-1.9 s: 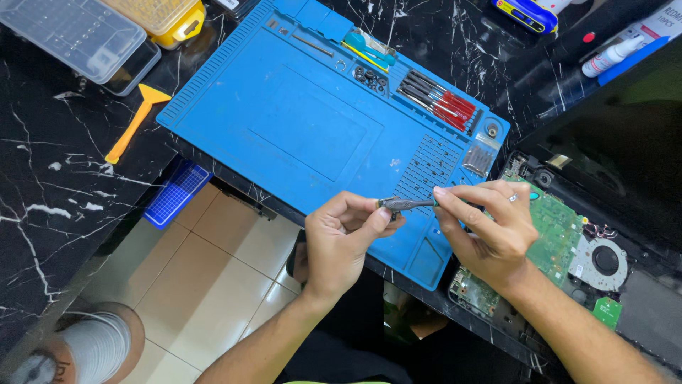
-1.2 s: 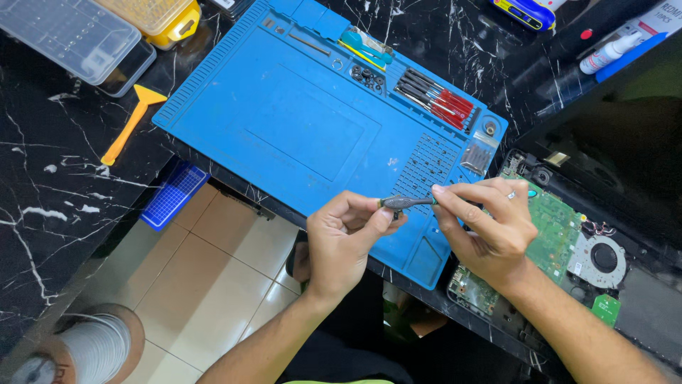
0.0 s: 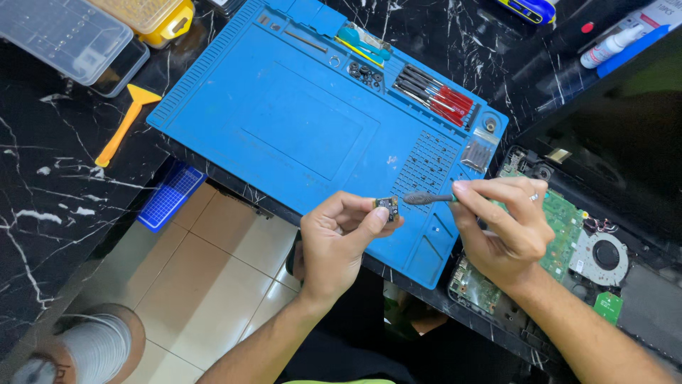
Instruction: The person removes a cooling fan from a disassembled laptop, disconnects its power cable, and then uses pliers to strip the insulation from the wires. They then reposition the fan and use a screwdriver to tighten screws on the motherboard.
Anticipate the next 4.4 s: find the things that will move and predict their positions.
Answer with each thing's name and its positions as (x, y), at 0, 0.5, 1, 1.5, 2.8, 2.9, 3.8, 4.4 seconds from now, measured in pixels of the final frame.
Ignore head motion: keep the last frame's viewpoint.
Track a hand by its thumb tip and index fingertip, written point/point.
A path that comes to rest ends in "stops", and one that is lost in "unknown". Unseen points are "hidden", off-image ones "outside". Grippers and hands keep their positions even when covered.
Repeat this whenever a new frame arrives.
green and black toothbrush: (453, 197) (437, 205) (451, 195) (420, 211) (428, 210) (432, 205) (631, 125) outside
small wireless card: (387, 207) (388, 207) (376, 208) (398, 209) (381, 206) (379, 209) (568, 156) (657, 200)
left hand: (391, 212)/(386, 208) (388, 211)/(383, 208) (389, 212)/(383, 200) (408, 222)/(396, 202) (378, 210)/(382, 221) (376, 210)/(379, 222) (575, 159)/(568, 175) (659, 205)/(648, 204)
right hand: (453, 190)/(448, 192) (442, 198)/(439, 200) (454, 190)/(449, 193) (430, 204)/(425, 205) (434, 205)/(428, 207) (437, 203)/(430, 205) (649, 134)/(653, 119) outside

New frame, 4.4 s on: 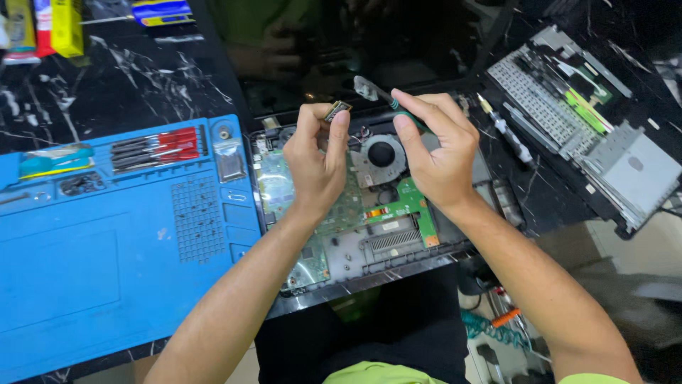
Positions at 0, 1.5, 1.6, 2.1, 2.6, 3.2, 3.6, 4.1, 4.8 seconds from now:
green and black toothbrush: (399, 106) (58, 256) stops
small wireless card: (337, 111) (359, 110) (356, 112) (361, 132) (379, 154) (378, 184) (371, 196) stops
left hand: (339, 115)/(338, 117) (364, 122)/(359, 108) (359, 124)/(352, 111) (363, 136)/(356, 137) (381, 160)/(375, 152) (356, 164)/(350, 138) (344, 220)/(349, 155) (347, 217)/(349, 158) (350, 219)/(350, 160)
right hand: (399, 113)/(394, 97) (136, 218)/(125, 212) (220, 174)/(211, 173) (363, 140)/(367, 124) (380, 160)/(386, 142) (383, 192)/(382, 171) (381, 202)/(376, 183) stops

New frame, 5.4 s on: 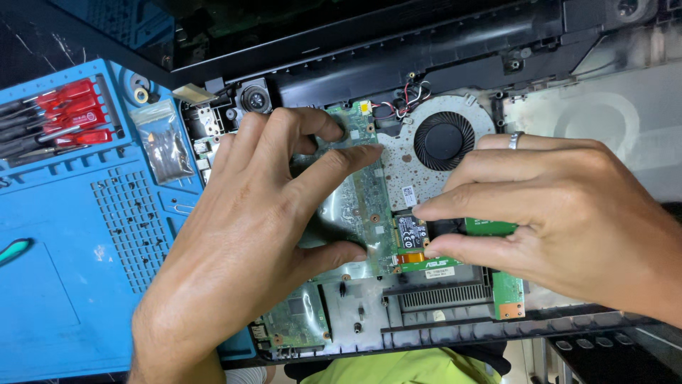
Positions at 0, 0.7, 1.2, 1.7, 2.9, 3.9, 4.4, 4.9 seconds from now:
small wireless card: (411, 231) (406, 231) (420, 227) (435, 227) (413, 223) (414, 222) (413, 219) (414, 225)
left hand: (361, 255)/(371, 147) (351, 252)/(366, 152) (364, 257)/(391, 175) (364, 253)/(373, 150) (421, 245)/(428, 225) (414, 249)/(430, 221) (413, 254)/(415, 228) (409, 258)/(406, 237)
right hand: (426, 249)/(424, 212) (416, 246)/(426, 216) (432, 232)/(444, 215) (433, 243)/(471, 239) (427, 245)/(438, 213) (451, 213)/(460, 213) (455, 207)/(459, 215) (428, 190)/(421, 195)

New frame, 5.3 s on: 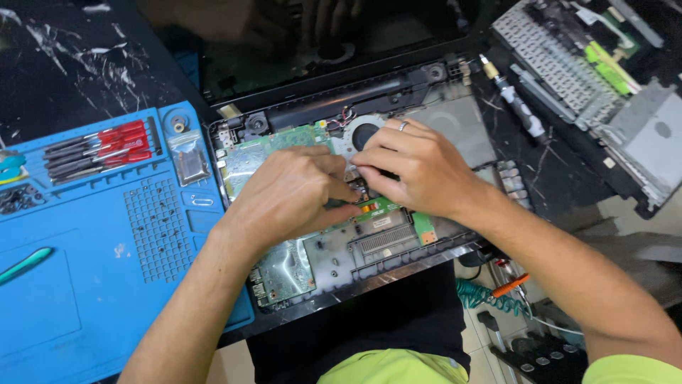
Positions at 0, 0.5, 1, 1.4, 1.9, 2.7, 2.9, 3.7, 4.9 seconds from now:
gray and black precision screwdriver: (515, 102) (508, 99) (456, 119) (307, 113) (234, 139) (382, 39) (367, 45) (202, 154) (191, 137)
left hand: (360, 213)/(353, 202) (363, 215)/(354, 202) (363, 213)/(340, 208) (351, 207)/(343, 216) (359, 233)/(337, 214) (339, 252)/(353, 197) (338, 251)/(351, 197) (346, 249)/(345, 207) (348, 252)/(349, 204)
right hand: (360, 160)/(358, 161) (508, 112)/(520, 101) (467, 123)/(470, 106) (316, 103)/(316, 97) (234, 152)/(231, 136) outside/(406, 31) outside/(385, 30) (195, 163)/(205, 145) (182, 139)/(200, 122)

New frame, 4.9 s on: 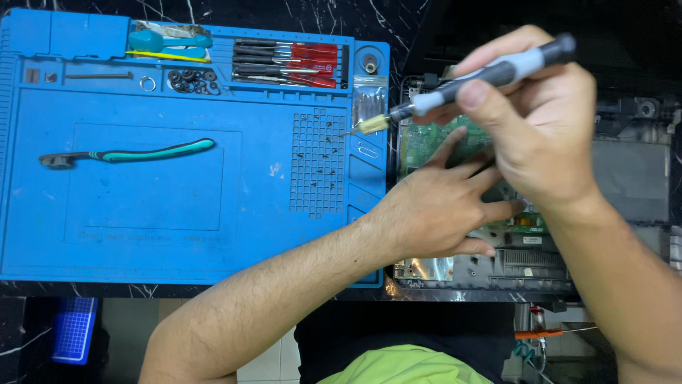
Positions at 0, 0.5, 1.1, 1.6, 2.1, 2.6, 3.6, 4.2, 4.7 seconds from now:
gray and black precision screwdriver: (464, 87) outside (660, 150) (655, 143) outside (650, 161) outside (629, 169) (592, 185)
left hand: (489, 254)/(517, 209) (502, 257)/(529, 204) (534, 235)/(528, 203) (553, 182)/(545, 182) (534, 155)/(528, 159) (551, 201)/(547, 175) (511, 255)/(531, 201) (493, 254)/(541, 203) (496, 254)/(539, 202)
right hand: (460, 87)/(466, 74) outside outside/(671, 136) outside/(666, 126) outside outside/(643, 149) (643, 146)/outside (572, 175)/outside (546, 194)/(591, 156)

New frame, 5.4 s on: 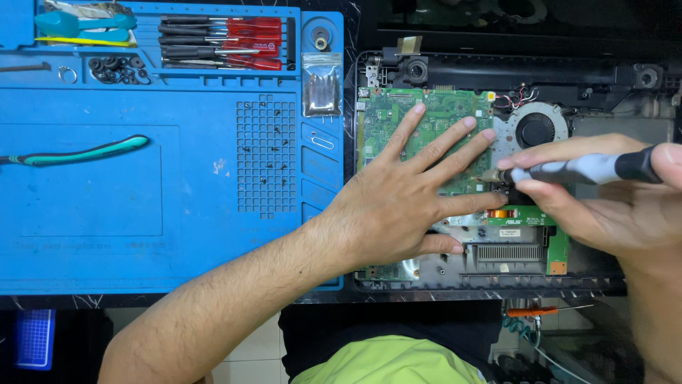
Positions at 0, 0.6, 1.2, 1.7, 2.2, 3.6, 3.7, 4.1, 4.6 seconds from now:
gray and black precision screwdriver: (570, 171) (575, 164) (577, 164) (578, 164) (580, 166) (571, 166) (574, 164) (582, 162) (575, 164)
right hand: (526, 179)/(526, 168) (530, 182)/(533, 143) (528, 180)/(521, 144) (523, 182)/(522, 152) (524, 188)/(571, 167) (524, 180)/(531, 160) (512, 187)/(582, 160) (516, 184)/(638, 138) (532, 176)/(544, 151)

